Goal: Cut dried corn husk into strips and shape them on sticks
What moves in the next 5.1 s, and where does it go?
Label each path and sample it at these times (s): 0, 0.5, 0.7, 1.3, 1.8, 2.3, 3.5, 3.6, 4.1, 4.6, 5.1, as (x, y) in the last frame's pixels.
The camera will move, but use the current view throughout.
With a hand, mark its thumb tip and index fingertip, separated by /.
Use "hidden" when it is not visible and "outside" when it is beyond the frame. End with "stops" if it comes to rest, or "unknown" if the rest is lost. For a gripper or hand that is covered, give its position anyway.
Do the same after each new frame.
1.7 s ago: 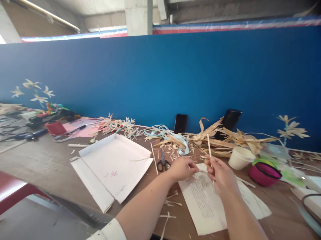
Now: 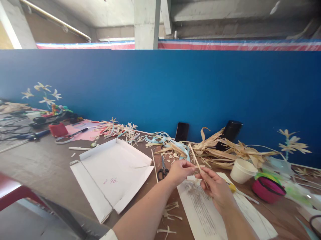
black-handled scissors: (163, 169) (163, 169) (163, 169) (163, 169) (163, 169) (163, 169) (163, 169) (166, 173) (164, 175) (164, 166) (171, 159)
thin wooden stick: (196, 159) (195, 160) (195, 159) (192, 163) (197, 159) (214, 160) (198, 163) (193, 161) (176, 158) (180, 156) (181, 152)
left hand: (196, 169)/(194, 169) (195, 168)/(195, 166) (195, 168)/(195, 168) (194, 170)/(192, 171) (192, 169)/(191, 170) (192, 174)/(192, 175) (158, 156)/(158, 156) (161, 160)/(160, 159) (163, 163)/(162, 160) (165, 158)/(163, 156) (174, 150)/(174, 148)
right hand: (200, 170)/(199, 167) (200, 171)/(198, 168) (200, 170)/(198, 167) (197, 172)/(194, 167) (203, 170)/(203, 161) (215, 168)/(215, 162) (197, 167)/(197, 159) (193, 166)/(193, 158) (180, 156)/(179, 149) (177, 161)/(178, 164) (186, 162)/(187, 165)

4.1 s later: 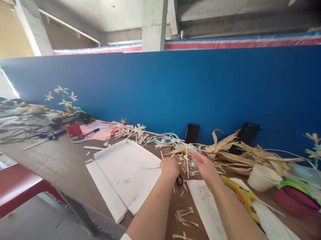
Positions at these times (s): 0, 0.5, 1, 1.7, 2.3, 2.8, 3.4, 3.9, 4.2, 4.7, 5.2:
black-handled scissors: (179, 179) (178, 169) (187, 162) (194, 164) (208, 175) (220, 170) (246, 170) (247, 171) (239, 171) (230, 173) (231, 173)
thin wooden stick: (188, 161) (192, 158) (193, 154) stops
small corn husk strip: hidden hidden hidden hidden hidden (207, 164) (208, 167) (210, 170) (210, 171) (214, 177) (214, 178)
left hand: (174, 165)/(172, 162) (177, 160)/(174, 158) (186, 153)/(186, 151) (192, 154)/(191, 152) (206, 165)/(203, 157) (207, 166)/(206, 163) (203, 186)/(203, 187) (204, 180)/(203, 182) (211, 173)/(207, 172) (218, 178)/(213, 179) (219, 181)/(214, 180)
right hand: (192, 159)/(191, 151) (190, 164)/(192, 168) (201, 166)/(201, 169) (213, 173)/(209, 172) (220, 183)/(218, 173) (213, 175)/(213, 165) (233, 169)/(235, 164) (235, 170)/(236, 164) (226, 172)/(228, 165) (217, 177)/(219, 168) (218, 175)/(221, 167)

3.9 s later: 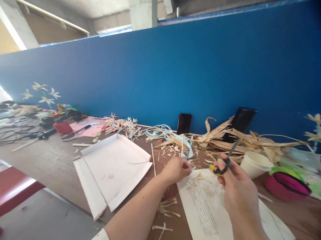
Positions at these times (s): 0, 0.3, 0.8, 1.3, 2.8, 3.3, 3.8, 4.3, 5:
black-handled scissors: (227, 161) (219, 162) (211, 164) (213, 163) (212, 163) (209, 165) (200, 166) (195, 167) (195, 166)
small corn husk strip: (195, 160) (196, 162) (199, 168) (199, 168) (201, 163) (199, 166) (191, 154) (189, 151) (189, 153)
left hand: (190, 171)/(190, 172) (196, 164)/(193, 163) (201, 169)/(198, 170) (202, 172)/(199, 170) (199, 164)/(196, 161) (199, 167)/(195, 167) (190, 155)/(189, 156) (188, 152)/(188, 153) (188, 155)/(188, 157)
right hand: (219, 160)/(222, 153) (210, 162)/(215, 155) (202, 167)/(206, 158) (203, 166)/(209, 157) (203, 164)/(207, 157) (200, 168)/(205, 157) (195, 167)/(195, 161) (191, 169)/(190, 162) (191, 169)/(190, 163)

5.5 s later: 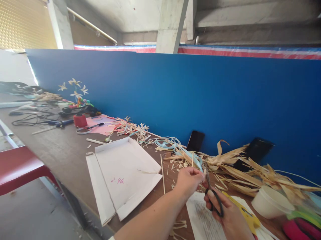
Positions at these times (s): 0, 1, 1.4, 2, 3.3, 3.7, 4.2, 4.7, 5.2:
black-handled scissors: (210, 191) (210, 190) (226, 188) (231, 191) (215, 192) stops
small corn husk strip: (204, 173) (204, 173) (209, 179) (217, 191) (206, 173) stops
left hand: (204, 176)/(203, 178) (204, 175)/(203, 177) (211, 180)/(208, 181) (221, 196)/(215, 189) (208, 176)/(205, 178) (206, 177)/(206, 179) (206, 178)/(209, 178) stops
right hand: (209, 192)/(204, 186) (207, 191)/(203, 185) (218, 189)/(221, 179) (221, 190)/(224, 182) (211, 191)/(207, 185) (211, 192)/(206, 186) (210, 193)/(205, 185) (208, 191)/(204, 185) (211, 191)/(206, 185)

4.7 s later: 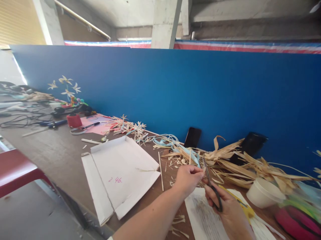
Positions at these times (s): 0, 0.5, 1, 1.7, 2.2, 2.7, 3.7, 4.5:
black-handled scissors: (211, 185) (212, 185) (211, 186) (209, 185) (209, 186) (208, 187) (222, 184) (237, 185)
left hand: (204, 174)/(206, 174) (203, 173)/(206, 173) (203, 174)/(206, 175) (202, 173)/(205, 173) (202, 173)/(204, 173) (201, 173)/(203, 173) (200, 174)/(201, 175) (208, 205)/(209, 204)
right hand: (206, 186)/(202, 180) (208, 186)/(203, 180) (206, 187)/(202, 182) (205, 187)/(201, 183) (204, 187)/(201, 183) (203, 187)/(201, 182) (214, 184)/(214, 178) (230, 182)/(229, 177)

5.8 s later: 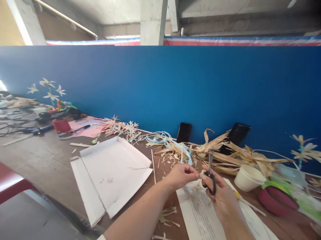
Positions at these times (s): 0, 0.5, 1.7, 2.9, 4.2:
black-handled scissors: (210, 175) (210, 175) (198, 179) (197, 180) (212, 175)
small corn husk strip: (201, 174) (202, 176) (190, 161) (189, 160) (194, 164)
left hand: (200, 176)/(197, 177) (204, 180)/(198, 175) (191, 162)/(190, 164) (189, 161)/(190, 164) (194, 167)/(196, 170)
right hand: (204, 175)/(205, 166) (202, 176)/(205, 166) (193, 180)/(189, 173) (191, 180)/(188, 174) (202, 174)/(205, 165)

